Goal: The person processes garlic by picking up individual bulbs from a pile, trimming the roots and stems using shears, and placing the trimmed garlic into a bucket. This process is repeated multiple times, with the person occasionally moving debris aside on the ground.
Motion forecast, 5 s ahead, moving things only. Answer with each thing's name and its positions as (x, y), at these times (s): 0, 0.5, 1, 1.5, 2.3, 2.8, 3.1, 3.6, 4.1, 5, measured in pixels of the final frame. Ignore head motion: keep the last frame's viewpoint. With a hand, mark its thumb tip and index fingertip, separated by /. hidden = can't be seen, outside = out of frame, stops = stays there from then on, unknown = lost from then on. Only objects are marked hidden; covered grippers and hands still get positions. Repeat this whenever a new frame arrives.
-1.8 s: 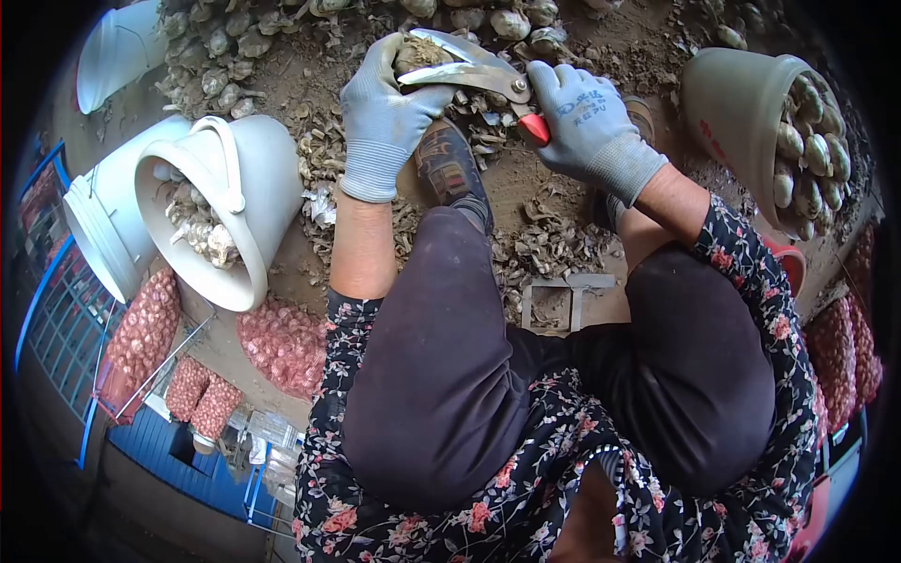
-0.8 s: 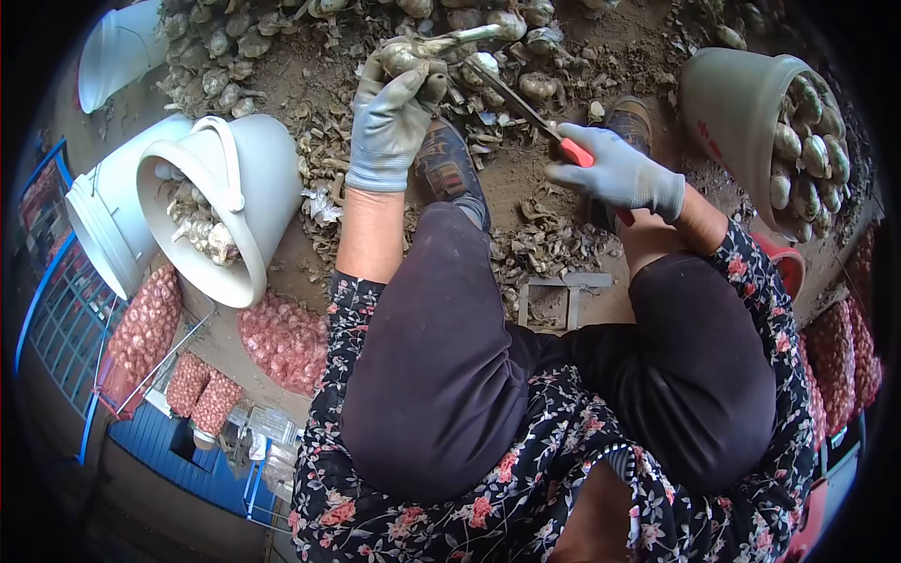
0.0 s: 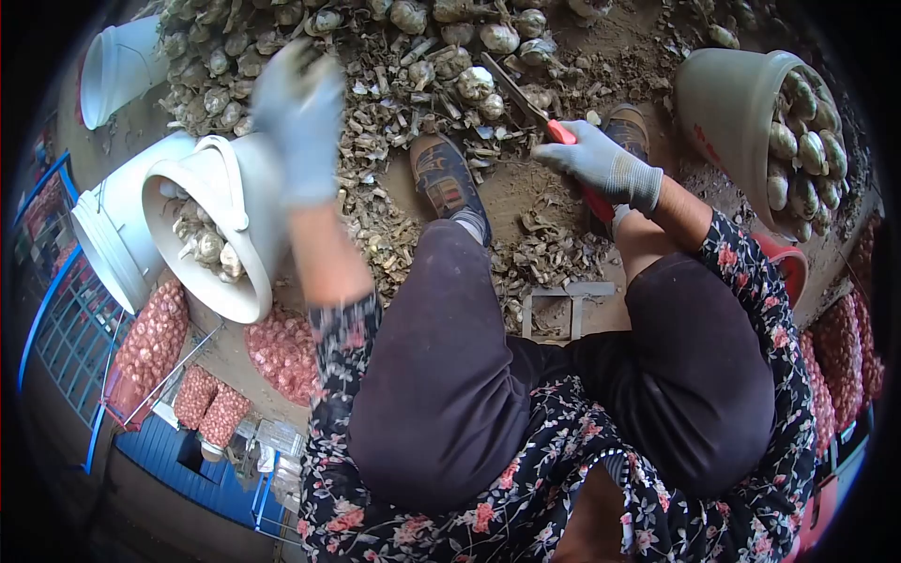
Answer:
red-handled shears: (543, 120) (547, 109) (531, 87) (536, 124) (514, 100) (513, 107) (518, 110) (530, 126) (575, 107) (551, 120)
garlic bulb: (408, 17) (410, 24) (431, 40) (354, 76) (394, 82) (412, 74) (423, 79) (446, 110) hidden hidden
garlic bulb: (476, 83) (476, 83) (476, 83) (476, 83) (476, 83) (476, 83) (476, 83) (476, 83) (476, 83) (456, 89)
left hand: (324, 68)/(286, 46) (427, 39)/(392, 30) (448, 46)/(423, 44) (354, 90)/(341, 67) (419, 101)/(382, 56) (453, 98)/(396, 49) (463, 104)/(410, 54) (472, 137)/(451, 87) (323, 128)/(298, 105) (477, 110)/(454, 63)
right hand: (533, 152)/(556, 164) (551, 139)/(568, 120) (529, 123)/(549, 99) (538, 153)/(556, 141) (525, 132)/(535, 99) (524, 138)/(530, 100) (530, 145)/(535, 107) (547, 155)/(557, 127) (572, 139)/(588, 125) (562, 149)/(572, 116)

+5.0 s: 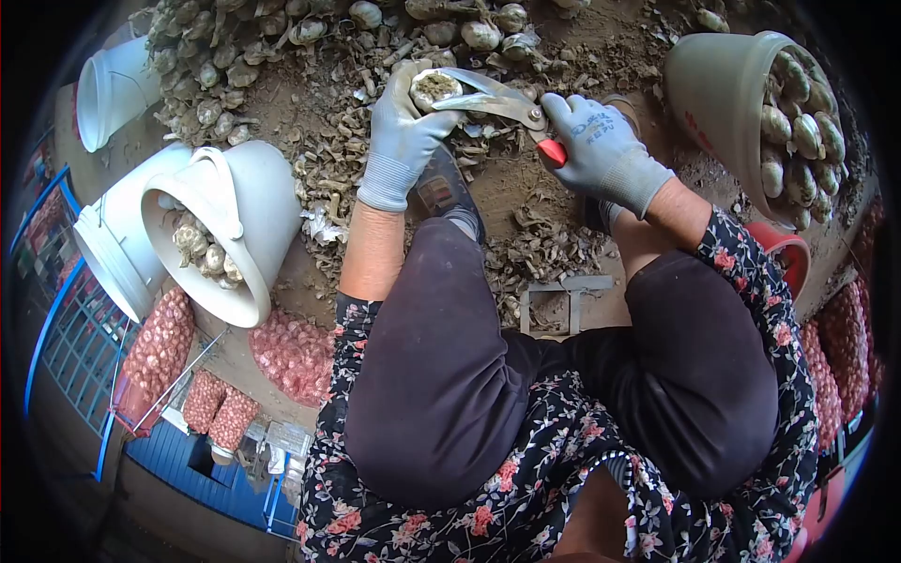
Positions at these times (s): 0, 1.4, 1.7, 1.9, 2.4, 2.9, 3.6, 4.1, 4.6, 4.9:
red-handled shears: (534, 115) (573, 95) (574, 96) (550, 84) (537, 130) (522, 111) (525, 123) (579, 94) (575, 86) (544, 93)
garlic bulb: (480, 35) (482, 31) (478, 47) (477, 58) (430, 81) (414, 93) (426, 108) (159, 292) hidden hidden
left hand: (457, 110)/(433, 64) (497, 33)/(464, 30) (494, 52)/(466, 41) (493, 68)/(469, 46) (448, 102)/(423, 52) (449, 118)/(418, 64) (473, 133)/(446, 90) (179, 259)/(157, 268) (448, 15)/outside (446, 11)/outside
right hand: (546, 144)/(555, 109) (570, 128)/(586, 117) (577, 127)/(591, 105) (563, 117)/(578, 98) (531, 165)/(545, 140) (532, 141)/(538, 101) (548, 153)/(533, 102) (573, 125)/(583, 107) (565, 119)/(578, 103) (538, 127)/(553, 110)

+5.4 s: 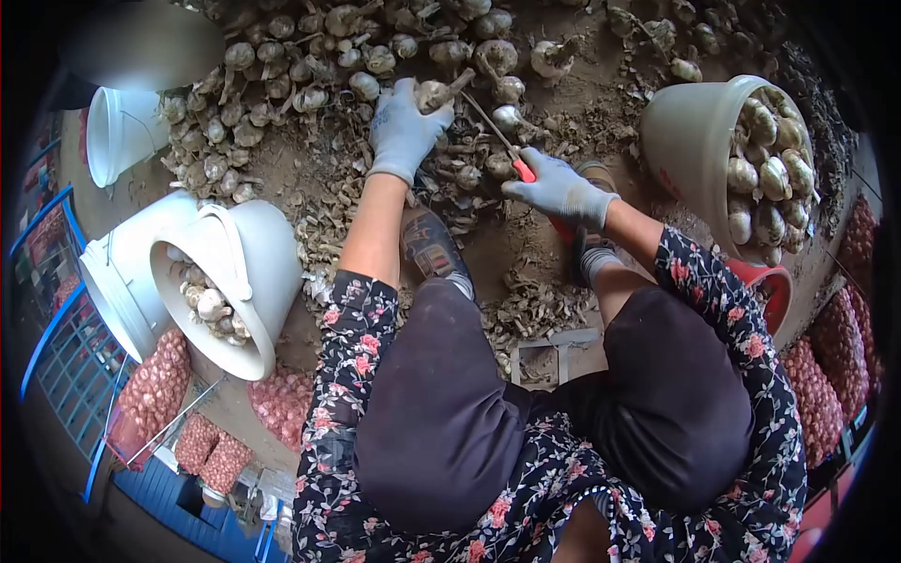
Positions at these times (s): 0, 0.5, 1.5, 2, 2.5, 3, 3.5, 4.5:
red-handled shears: (512, 152) (504, 153) (516, 172) (510, 185) (564, 181) (566, 174) (573, 171) (525, 167)
garlic bulb: (432, 96) (445, 109) (439, 148) (419, 188) hidden hidden hidden hidden
garlic bulb: (507, 118) (507, 118) (507, 118) (507, 118) (507, 118) (487, 119) (489, 133) (456, 135)
left hand: (452, 114)/(416, 88) (459, 136)/(429, 95) (467, 176)/(436, 126) (450, 203)/(419, 157) (330, 170)/(327, 158) (512, 139)/(495, 106) (506, 152)/(485, 125) (474, 156)/(461, 115)
right hand: (508, 188)/(522, 166) (498, 182)/(512, 164) (529, 198)/(535, 164) (532, 213)/(535, 188) (557, 216)/(580, 203) (559, 201)/(575, 183) (556, 196)/(571, 188) (528, 201)/(542, 168)

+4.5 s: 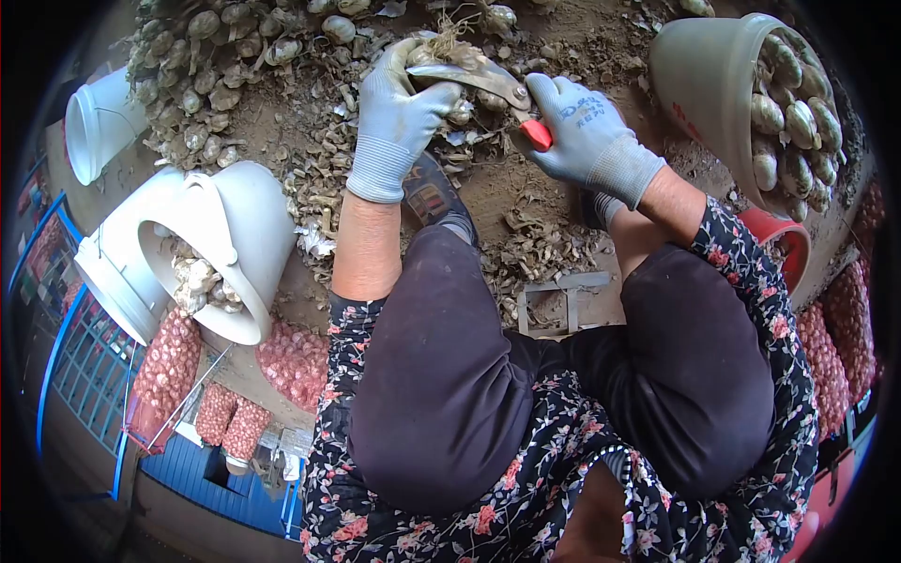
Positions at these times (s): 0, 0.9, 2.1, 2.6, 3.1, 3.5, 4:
red-handled shears: (518, 94) (547, 35) (559, 85) (569, 87) (591, 106) (602, 111) (568, 110)
garlic bulb: (434, 62) (465, 93) (476, 43) (305, 133) hidden hidden hidden
garlic bulb: (491, 99) (491, 99) (491, 99) (491, 99) (491, 99) (488, 91) (464, 88)
left hand: (456, 82)/(439, 41) (467, 61)/(473, 75) (499, 71)/(471, 24) (343, 127)/(313, 105) (253, 170)/(240, 157) (499, 106)/(487, 70) (491, 101)/(475, 64)
right hand: (524, 131)/(538, 94) (565, 64)/(578, 39) (570, 115)/(582, 83) (567, 114)/(567, 85) (602, 133)/(616, 120) (612, 142)/(622, 126) (587, 139)/(595, 113)

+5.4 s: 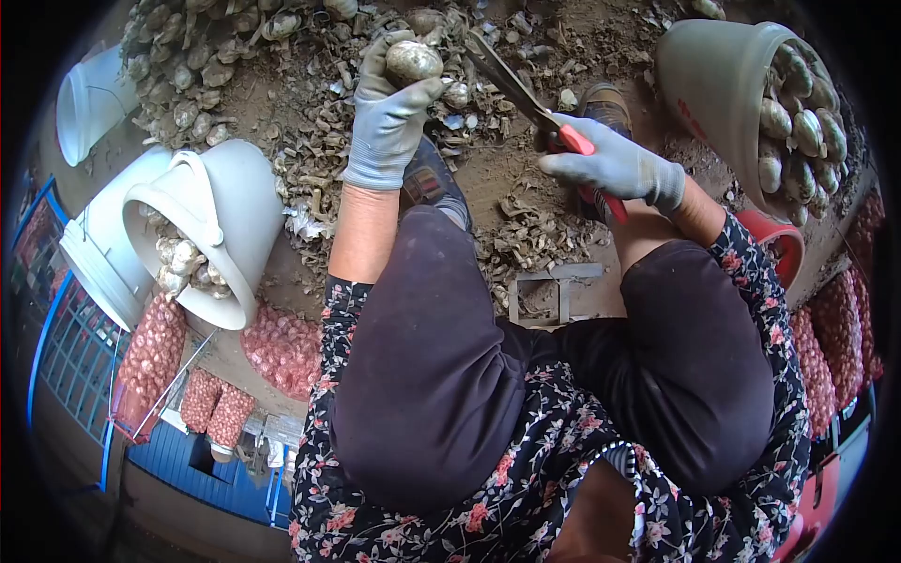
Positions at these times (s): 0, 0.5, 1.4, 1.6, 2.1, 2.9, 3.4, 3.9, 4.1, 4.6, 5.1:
red-handled shears: (546, 121) (570, 118) (553, 72) (551, 78) (554, 110) (572, 103) (567, 101) (543, 96) (546, 97) (530, 93) (524, 92)
garlic bulb: (412, 62) (416, 81) (451, 37) (437, 45) hidden hidden hidden hidden hidden hidden hidden
garlic bulb: (417, 56) (417, 56) (417, 56) (417, 56) (417, 56) (413, 56) (413, 44) (433, 56) (416, 61) (432, 77) (421, 68)
left hand: (436, 86)/(406, 36) (425, 102)/(433, 58) (461, 66)/(446, 20) (452, 67)/(449, 20) (252, 175)/(230, 165) (403, 83)/(402, 59) (406, 59)/(401, 26) (435, 81)/(434, 39) (419, 75)/(398, 30) (437, 97)/(413, 48) (441, 79)/(407, 46)
right hand: (540, 167)/(548, 163) (562, 157)/(581, 157) (564, 104)/(581, 70) (563, 109)/(573, 72) (560, 131)/(558, 109) (573, 134)/(584, 114) (573, 135)/(583, 113) (559, 120)/(564, 98) (559, 121)/(564, 97) (527, 124)/(540, 98) (521, 129)/(536, 91)

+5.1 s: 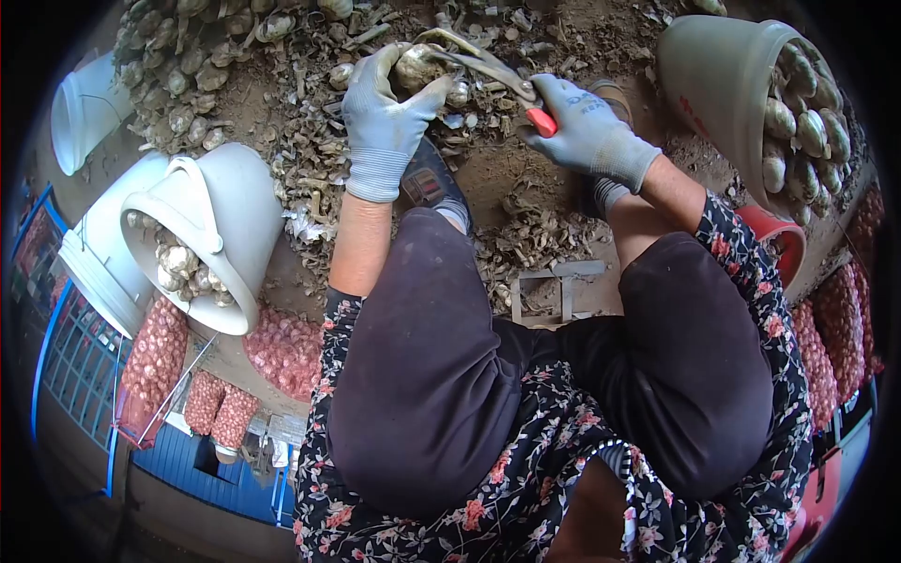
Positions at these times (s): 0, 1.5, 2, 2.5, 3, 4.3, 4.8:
red-handled shears: (525, 91) (519, 88) (531, 118) (560, 100) (573, 96) (562, 79) (600, 56)
garlic bulb: (420, 68) (418, 63) (448, 98) hidden hidden hidden hidden
garlic bulb: (342, 76) (342, 76) (342, 76) (342, 76) (344, 67) (51, 346) hidden
left hand: (441, 80)/(406, 46) (461, 89)/(407, 46) (472, 115)/(453, 78) (266, 212)/(245, 188) (363, 83)/(353, 67) (53, 304)/(51, 307) (437, 95)/(436, 67)
right hand: (522, 129)/(537, 90) (532, 122)/(534, 76) (550, 147)/(553, 117) (558, 132)/(573, 114) (563, 125)/(577, 107) (552, 109)/(560, 84) (578, 89)/(586, 93)

